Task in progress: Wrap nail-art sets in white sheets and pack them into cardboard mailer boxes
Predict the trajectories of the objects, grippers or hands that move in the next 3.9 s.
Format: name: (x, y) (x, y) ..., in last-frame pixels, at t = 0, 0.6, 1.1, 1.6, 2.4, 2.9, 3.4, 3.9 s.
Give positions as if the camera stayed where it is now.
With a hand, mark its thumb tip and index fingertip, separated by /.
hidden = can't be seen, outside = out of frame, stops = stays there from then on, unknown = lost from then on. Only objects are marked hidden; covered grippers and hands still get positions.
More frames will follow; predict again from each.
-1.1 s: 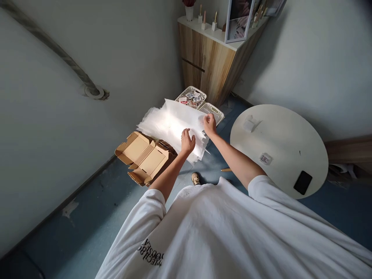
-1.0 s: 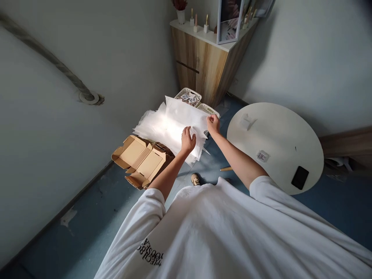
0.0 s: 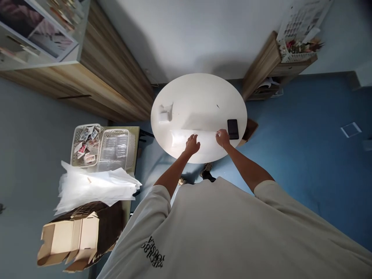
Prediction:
white wrapping sheet: (196, 140) (205, 138) (204, 136) (198, 132) (206, 130) (207, 130) (200, 128) (200, 129)
nail-art set in clear case: (193, 135) (193, 135) (193, 135) (193, 135) (193, 135) (188, 134) (204, 138) (204, 139)
left hand: (198, 143)/(198, 135) (207, 143)/(207, 136) (208, 141)/(208, 135) (201, 140)/(201, 134) (192, 138)/(194, 130) (189, 138)/(187, 129) (203, 144)/(204, 134) (191, 143)/(197, 136)
right hand: (217, 134)/(215, 134) (225, 133)/(224, 133) (223, 132)/(223, 127) (212, 144)/(208, 136) (214, 142)/(212, 134) (214, 144)/(212, 136) (212, 149)/(209, 144) (212, 147)/(210, 146)

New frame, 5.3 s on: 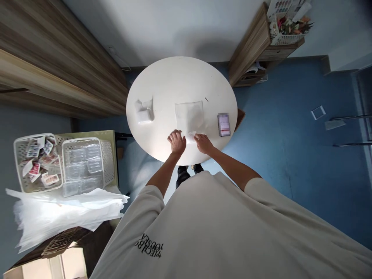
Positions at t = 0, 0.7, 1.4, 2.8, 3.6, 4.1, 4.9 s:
left hand: (184, 138)/(181, 131) (191, 143)/(193, 133) (187, 139)/(186, 133) (194, 139)/(196, 129) (177, 139)/(172, 136) (182, 141)/(181, 141) (191, 139)/(190, 133)
right hand: (198, 144)/(193, 138) (199, 142)/(194, 138) (194, 137)/(192, 134) (202, 138)/(203, 136) (195, 137)/(192, 136) (193, 138)/(192, 136) (198, 139)/(193, 135)

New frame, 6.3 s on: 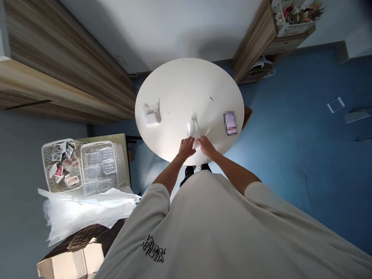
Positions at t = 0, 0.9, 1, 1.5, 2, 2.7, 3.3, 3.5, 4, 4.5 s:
white wrapping sheet: (194, 131) (190, 130) (190, 130) (189, 130) (176, 119) (164, 113) stops
left hand: (193, 149)/(196, 139) (188, 141)/(188, 136) (187, 141)/(186, 135) (188, 140)/(186, 132) (172, 131)/(172, 123) (157, 133)/(157, 121) (156, 138)/(156, 127) (160, 145)/(157, 134) (164, 182)/(159, 172) (139, 224)/(130, 216)
right hand: (204, 146)/(197, 142) (196, 137)/(193, 134) (195, 135)/(192, 132) (194, 133)/(195, 130) (181, 123)/(182, 122) (168, 115)/(169, 114) (172, 122)/(171, 123) (175, 129)/(173, 131) (177, 160)/(175, 162) (146, 197)/(144, 199)

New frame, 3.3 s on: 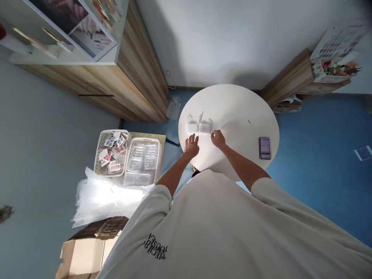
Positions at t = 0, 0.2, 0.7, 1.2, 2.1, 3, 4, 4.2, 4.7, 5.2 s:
brown cardboard mailer box: (88, 257) (88, 257) (88, 257) (88, 257) (96, 253) (92, 271) (217, 188) (233, 179) (237, 155) (242, 140)
left hand: (197, 146)/(198, 136) (200, 153)/(199, 143) (201, 190)/(197, 179) (172, 227)/(166, 216) (117, 265)/(123, 257) outside (211, 209)/(213, 200) (229, 191)/(229, 185) (232, 166)/(234, 163) (235, 144)/(237, 144)
right hand: (213, 135)/(211, 136) (215, 142)/(213, 143) (214, 172)/(212, 173) (182, 201)/(180, 203) (128, 249)/(124, 250) outside (234, 206)/(222, 195) (249, 192)/(239, 182) (248, 171)/(242, 161) (251, 152)/(248, 142)

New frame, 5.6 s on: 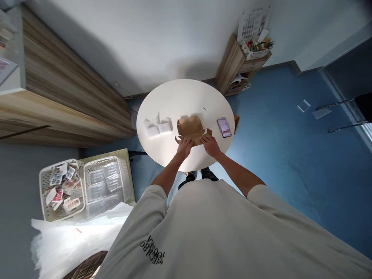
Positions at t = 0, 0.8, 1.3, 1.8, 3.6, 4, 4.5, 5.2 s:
left hand: (190, 145)/(194, 143) (190, 157)/(187, 145) (190, 155)/(187, 143) (189, 155)/(187, 142) (189, 151)/(185, 138) (189, 150)/(186, 138) (181, 149)/(179, 142) (187, 144)/(184, 141)

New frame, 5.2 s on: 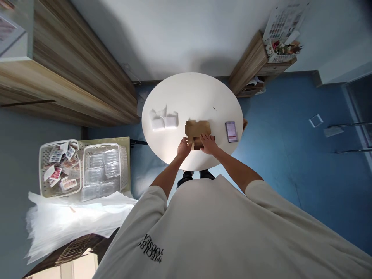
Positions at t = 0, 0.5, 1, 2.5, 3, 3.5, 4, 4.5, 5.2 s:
left hand: (191, 143)/(189, 139) (189, 144)/(188, 145) (190, 145)/(188, 142) (194, 151)/(196, 136) (195, 151)/(196, 136) (194, 151)/(195, 136) (194, 151)/(195, 136) (194, 151)/(195, 137) (194, 142)/(196, 131)
right hand: (201, 148)/(199, 135) (201, 149)/(199, 135) (201, 149)/(199, 135) (210, 142)/(208, 134) (207, 142)/(208, 143) (207, 142)/(207, 142) (207, 135)/(208, 137) (194, 131)/(194, 130) (204, 145)/(199, 132)

